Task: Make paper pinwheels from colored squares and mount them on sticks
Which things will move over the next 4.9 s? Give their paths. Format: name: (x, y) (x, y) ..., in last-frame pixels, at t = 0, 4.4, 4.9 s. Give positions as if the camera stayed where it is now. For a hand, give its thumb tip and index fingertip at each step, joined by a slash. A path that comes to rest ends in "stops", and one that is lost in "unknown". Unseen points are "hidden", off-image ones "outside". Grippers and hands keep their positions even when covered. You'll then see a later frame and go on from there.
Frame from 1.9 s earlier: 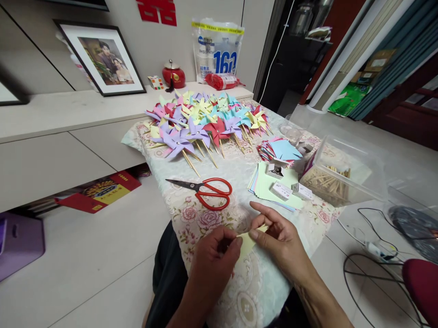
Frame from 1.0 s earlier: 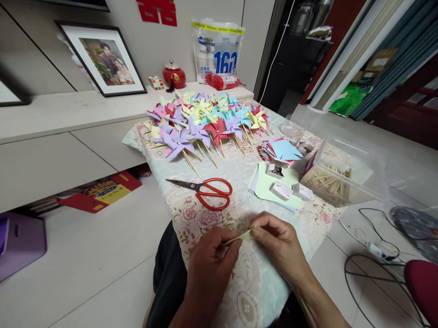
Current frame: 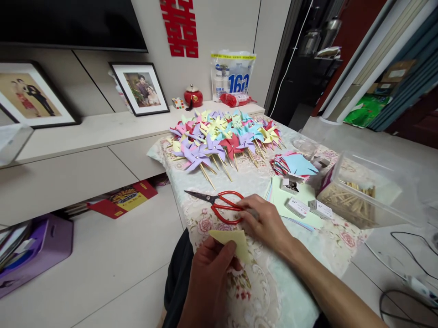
pale yellow paper square: (233, 242) (234, 221) (235, 222)
left hand: (238, 240)/(234, 242) (234, 217)/(231, 217) (240, 222)/(235, 221)

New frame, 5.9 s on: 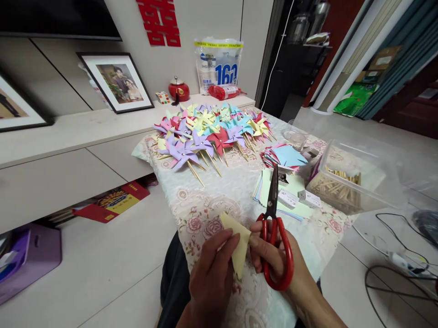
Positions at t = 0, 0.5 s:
pale yellow paper square: (237, 240) (237, 255)
red-handled scissors: (271, 217) (252, 226)
left hand: (227, 252)/(238, 238) (231, 242)/(234, 242)
right hand: (249, 234)/(250, 231) (239, 249)/(249, 245)

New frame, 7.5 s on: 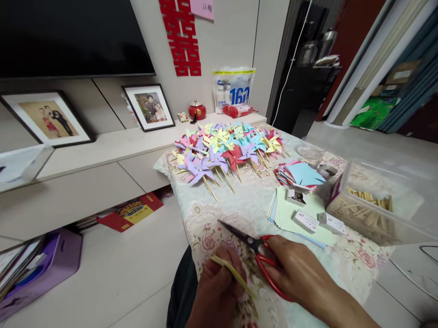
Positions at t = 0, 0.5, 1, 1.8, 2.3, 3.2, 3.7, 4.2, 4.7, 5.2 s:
pale yellow paper square: (233, 272) (240, 181) (253, 181) (255, 183) (255, 186) (260, 183) (262, 182) (261, 183) (248, 179) (260, 181)
red-handled scissors: (257, 246) (237, 242) stops
left hand: (229, 263)/(229, 277) (244, 177)/(240, 180) (255, 179)/(254, 180) (259, 180)/(256, 182) (258, 181)/(256, 182) (258, 184)/(252, 174) (259, 183)/(255, 176) (259, 186)/(254, 177) (252, 178)/(249, 178) (250, 176)/(256, 180)
right hand: (263, 260)/(267, 263) (253, 190)/(252, 197) (262, 175)/(259, 176) (262, 182)/(260, 179) (263, 188)/(259, 179) (263, 182)/(260, 176) (265, 175)/(265, 183) (265, 176)/(261, 182) (269, 174)/(258, 176) (264, 178)/(262, 173)

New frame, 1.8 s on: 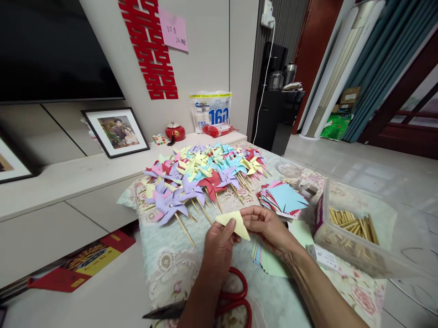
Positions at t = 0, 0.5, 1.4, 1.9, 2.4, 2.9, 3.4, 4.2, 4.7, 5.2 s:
pale yellow paper square: (235, 222) (235, 224) (240, 222) (243, 219) (241, 221) (227, 217) (240, 219) (241, 214) (240, 215) (238, 221)
left hand: (238, 219)/(236, 218) (238, 219)/(237, 217) (238, 224)/(232, 209) (239, 224)/(235, 212) (239, 227)/(234, 213) (231, 217)/(228, 214) (228, 215)/(237, 216) (232, 218)/(239, 217) (234, 218)/(240, 217) (223, 214)/(232, 212)
right hand: (241, 224)/(240, 216) (244, 228)/(239, 215) (243, 221)/(240, 212) (245, 211)/(247, 219) (244, 214)/(241, 219) (248, 213)/(238, 211) (244, 216)/(243, 206) (246, 214)/(243, 208) (246, 214)/(242, 209) (243, 221)/(241, 214)

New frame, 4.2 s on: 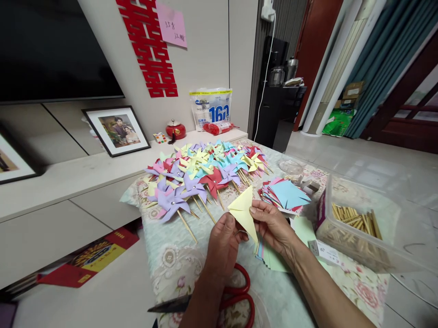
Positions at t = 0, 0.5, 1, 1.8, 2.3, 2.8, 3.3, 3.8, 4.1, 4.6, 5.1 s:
pale yellow paper square: (243, 210) (242, 211) (240, 217) (240, 220) (240, 225) (245, 223) (246, 222) (240, 219) (240, 223) (240, 213) (238, 224)
left hand: (234, 214)/(241, 213) (236, 214)/(242, 213) (225, 210)/(234, 208) (226, 212)/(235, 211) (232, 216)/(232, 219) (237, 220)/(238, 219) (243, 223)/(229, 203) (238, 216)/(240, 207) (239, 218)/(239, 210) (235, 216)/(238, 213) (235, 216)/(238, 206)
right hand: (248, 210)/(244, 204) (248, 210)/(244, 205) (245, 217)/(243, 210) (243, 223)/(243, 215) (243, 222)/(243, 219) (259, 206)/(252, 191) (250, 216)/(244, 198) (243, 215)/(244, 203) (244, 221)/(242, 206) (246, 213)/(246, 200) (245, 218)/(244, 204)

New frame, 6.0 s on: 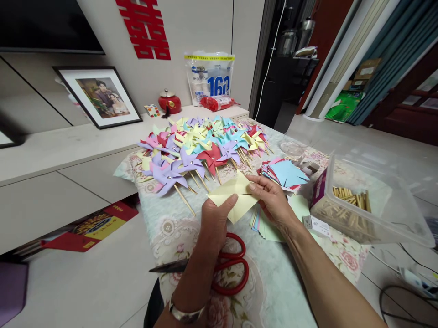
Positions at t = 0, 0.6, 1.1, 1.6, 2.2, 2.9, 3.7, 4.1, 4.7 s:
pale yellow paper square: (234, 196) (246, 189) (234, 187) (226, 186) (223, 188) stops
left hand: (239, 193)/(232, 182) (236, 191)/(231, 195) (242, 192)/(242, 187) (225, 187)/(229, 185) (229, 191)/(226, 186) (233, 193)/(234, 193) (232, 192)/(230, 187) (229, 191)/(226, 187) (230, 193)/(230, 192)
right hand: (248, 185)/(245, 179) (245, 188)/(248, 187) (248, 194)/(239, 192) (241, 203)/(228, 198) (234, 203)/(229, 206) (239, 198)/(241, 203) (237, 200)/(236, 200) (238, 201)/(231, 203) (233, 205)/(231, 212)

